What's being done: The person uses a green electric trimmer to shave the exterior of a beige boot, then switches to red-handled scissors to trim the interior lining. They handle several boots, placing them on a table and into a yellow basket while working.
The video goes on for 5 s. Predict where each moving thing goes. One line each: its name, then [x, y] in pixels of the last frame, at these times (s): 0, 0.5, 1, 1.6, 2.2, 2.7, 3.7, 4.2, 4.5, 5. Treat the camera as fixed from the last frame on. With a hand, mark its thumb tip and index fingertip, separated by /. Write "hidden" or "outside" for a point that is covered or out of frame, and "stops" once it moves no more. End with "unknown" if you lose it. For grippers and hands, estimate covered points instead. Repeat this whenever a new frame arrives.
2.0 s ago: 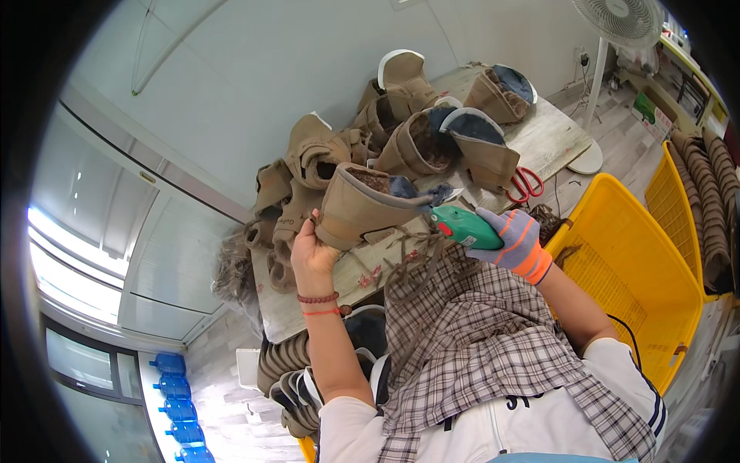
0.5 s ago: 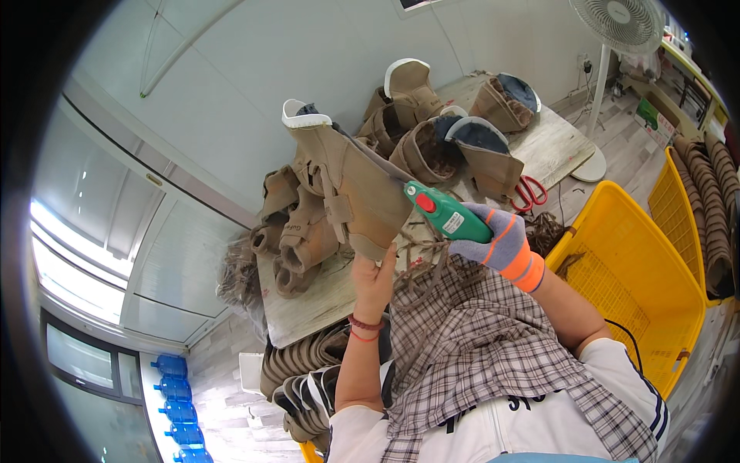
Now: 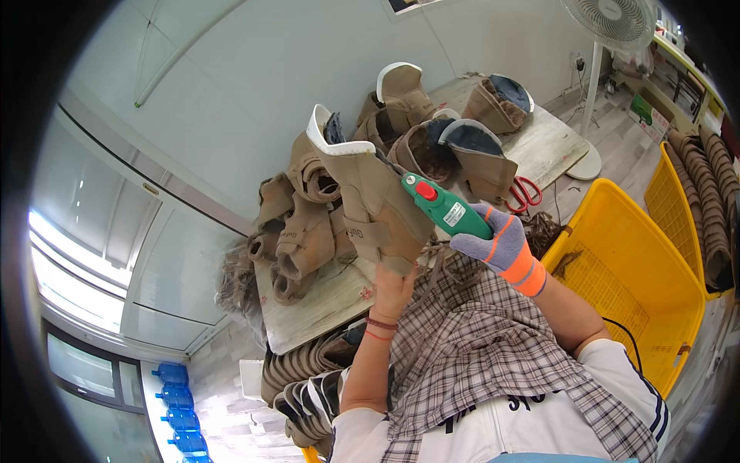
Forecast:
green electric trimmer: [445, 208] [536, 173] [569, 192] [490, 223] [491, 235] [485, 237] [458, 228] [450, 215] [452, 208] [456, 196]
beige fur-lined boot upper: [372, 197] [357, 122] [364, 139] stops
beige fur-lined boot upper: [481, 159] [481, 159] [483, 155] [380, 191] [378, 212] [384, 207] [380, 183] [367, 179] [372, 179] [394, 194]
left hand: [413, 265]/[415, 251] [358, 176]/[332, 160] [483, 179]/[481, 180] [318, 192]/[328, 185] [322, 202]/[334, 195] [326, 208]/[337, 201] [357, 241]/[346, 209] [383, 250]/[374, 225] [395, 255]/[395, 240] [407, 272]/[412, 259]
right hand: [453, 244]/[457, 213] [535, 193]/[535, 191] [566, 206]/[565, 206] [499, 247]/[512, 209] [507, 253]/[510, 214] [496, 260]/[504, 219] [464, 262]/[468, 220] [456, 251]/[463, 213] [458, 241]/[465, 211] [462, 228]/[465, 208]

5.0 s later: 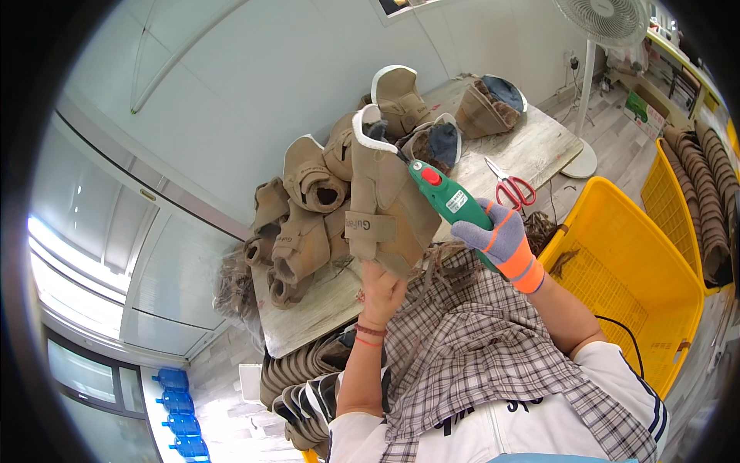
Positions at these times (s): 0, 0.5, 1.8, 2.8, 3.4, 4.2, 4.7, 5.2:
green electric trimmer: [447, 198] [514, 177] [471, 224] [460, 242] [446, 243] [433, 221] [442, 201] [478, 172]
beige fur-lined boot upper: [386, 197] [309, 113] [328, 125] stops
beige fur-lined boot upper: [432, 145] [432, 145] [351, 202] [357, 221] [352, 214] [333, 197] [358, 192] [324, 157]
left hand: [401, 274]/[406, 262] [304, 165]/[293, 158] [293, 218]/[304, 205] [297, 235]/[307, 224] [314, 247]/[319, 227] [369, 261]/[365, 249] [397, 269]/[397, 259] [356, 229]/[346, 210]
right hand: [454, 230]/[457, 209] [511, 196]/[513, 190] [476, 250]/[484, 213] [470, 269]/[477, 230] [454, 272]/[458, 230] [442, 254]/[448, 219] [449, 230]/[450, 213] [480, 199]/[482, 188]

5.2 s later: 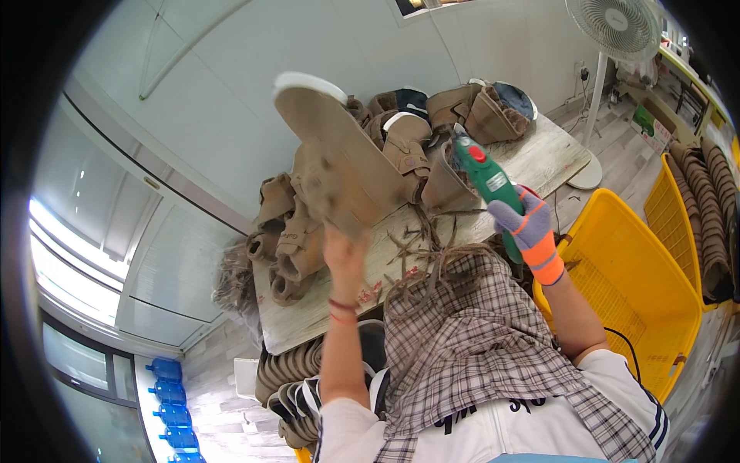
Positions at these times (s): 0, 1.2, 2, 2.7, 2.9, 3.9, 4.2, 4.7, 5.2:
green electric trimmer: [489, 179] [480, 237] [471, 244] [455, 236] [450, 230] [440, 208] [437, 204] [500, 212] [502, 219]
beige fur-lined boot upper: [338, 156] [338, 117] stops
beige fur-lined boot upper: [449, 179] [375, 205] [383, 216] [371, 201] [362, 198] [345, 183] [359, 197] [280, 155] [298, 178]
left hand: [363, 230]/[355, 211] [317, 202]/[328, 195] [324, 218]/[335, 209] [323, 236]/[327, 213] [329, 241]/[327, 214] [394, 259]/[397, 247] [403, 275]/[408, 262] [291, 192]/[282, 189] [334, 167]/[338, 150]
right hand: [490, 207]/[492, 196] [484, 263]/[497, 227] [477, 270]/[487, 230] [461, 265]/[470, 220] [457, 262]/[464, 219] [447, 241]/[452, 208] [446, 236]/[450, 210] [499, 232]/[504, 222] [502, 234]/[507, 225]

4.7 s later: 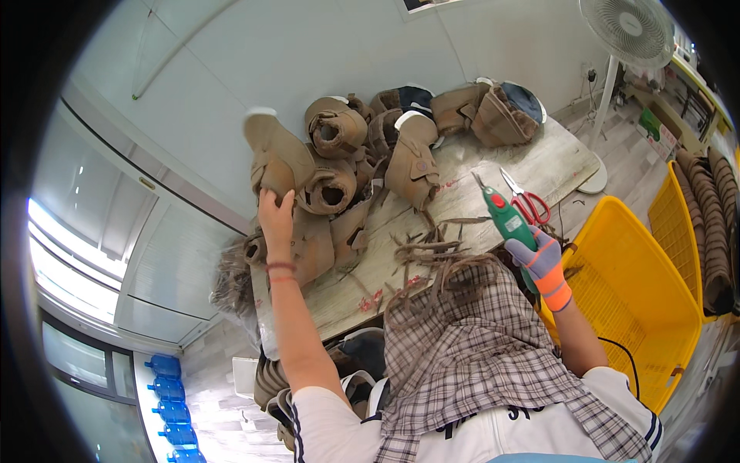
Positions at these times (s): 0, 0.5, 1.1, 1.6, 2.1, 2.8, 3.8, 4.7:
green electric trimmer: [509, 222] [510, 228] [522, 231] [529, 228] [523, 231] [524, 234] [519, 231] [485, 245]
beige fur-lined boot upper: [277, 156] [296, 183] stops
beige fur-lined boot upper: [383, 137] [383, 137] [380, 135] [375, 144] [376, 105] [420, 217] [397, 207] [348, 225]
beige fur-lined boot upper: [387, 130] [387, 130] [386, 129] [379, 135] [387, 86] [417, 179] [425, 183] [432, 236]
left hand: [289, 195]/[280, 193] [335, 170]/[339, 152] [375, 136]/[362, 128] [365, 122]/[361, 120] [341, 82]/[338, 83] [383, 199]/[377, 195] [386, 217]/[385, 212] [286, 237]/[299, 219]
right hand: [507, 244]/[512, 232] [509, 245]/[514, 235] [519, 246]/[523, 237] [526, 245]/[531, 238] [521, 249]/[525, 241] [522, 248]/[524, 242] [514, 253]/[522, 236] [488, 271]/[506, 229]

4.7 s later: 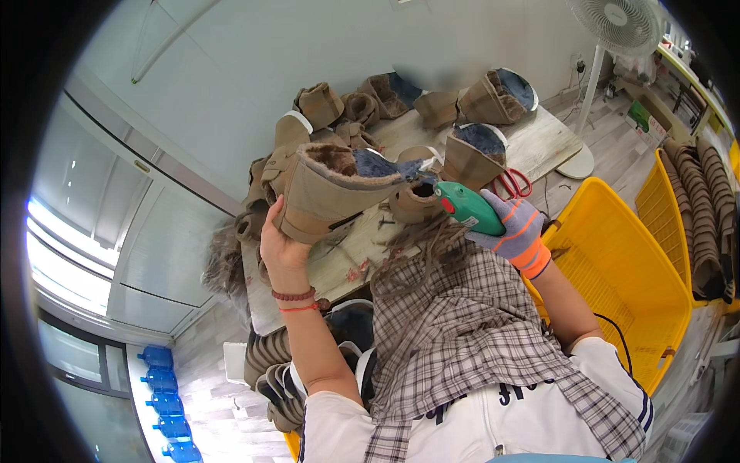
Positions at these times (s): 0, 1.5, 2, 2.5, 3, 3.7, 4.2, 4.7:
green electric trimmer: [468, 207] [443, 199] [436, 196] [443, 182] [452, 168] [511, 192] [471, 215] [460, 226]
beige fur-lined boot upper: [338, 189] [349, 164] [352, 155] [355, 146] [383, 158] [407, 138] stops
beige fur-lined boot upper: [415, 192] [415, 192] [415, 192] [415, 192] [415, 192] [427, 180] [343, 186] [342, 206]
left hand: [279, 199]/[291, 183] [306, 196]/[313, 168] [343, 207]/[339, 178] [385, 214]/[381, 200] [395, 226]/[390, 209] [436, 209]/[425, 202] [288, 210]/[305, 196] [280, 219]/[294, 204]
right hand: [472, 234]/[488, 191] [449, 231]/[459, 181] [441, 232]/[445, 188] [445, 216]/[455, 180] [454, 199]/[460, 176] [506, 209]/[511, 201] [473, 241]/[482, 205] [471, 248]/[478, 208]

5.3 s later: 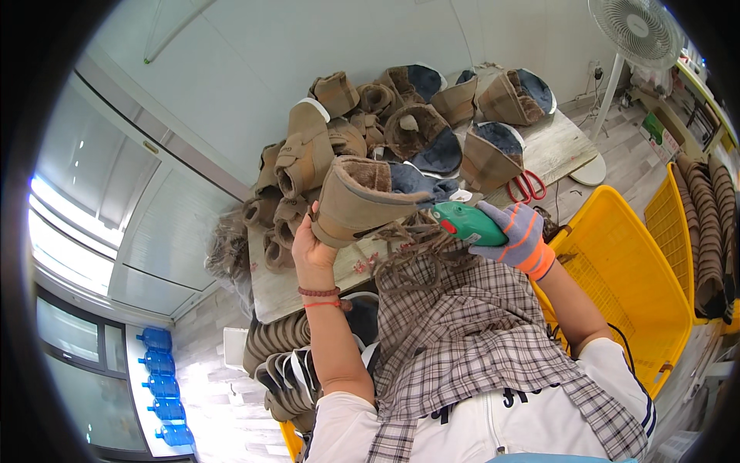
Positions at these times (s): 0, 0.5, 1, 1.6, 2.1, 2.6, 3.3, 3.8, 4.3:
green electric trimmer: [467, 223] [455, 221] [443, 208] [447, 192] [460, 182] [553, 160] [561, 128] [559, 135] [559, 135]
beige fur-lined boot upper: [370, 198] [372, 182] [353, 158] [365, 150] [406, 167] [396, 181] [450, 185] [345, 218] [324, 263]
left hand: [308, 207]/[318, 195] [308, 208]/[320, 186] [331, 221]/[322, 189] [389, 227]/[387, 212] [415, 246]/[413, 234] [352, 249]/[350, 236] [400, 275]/[397, 268] [292, 289]/[287, 269] [275, 323]/[274, 306]
right hand: [475, 248]/[485, 205] [461, 249]/[472, 201] [449, 244]/[454, 196] [452, 228]/[460, 192] [463, 215]/[469, 189] [546, 156]/[550, 168] [549, 141]/[562, 132] [525, 175]/[530, 167] [528, 185]/[534, 176]

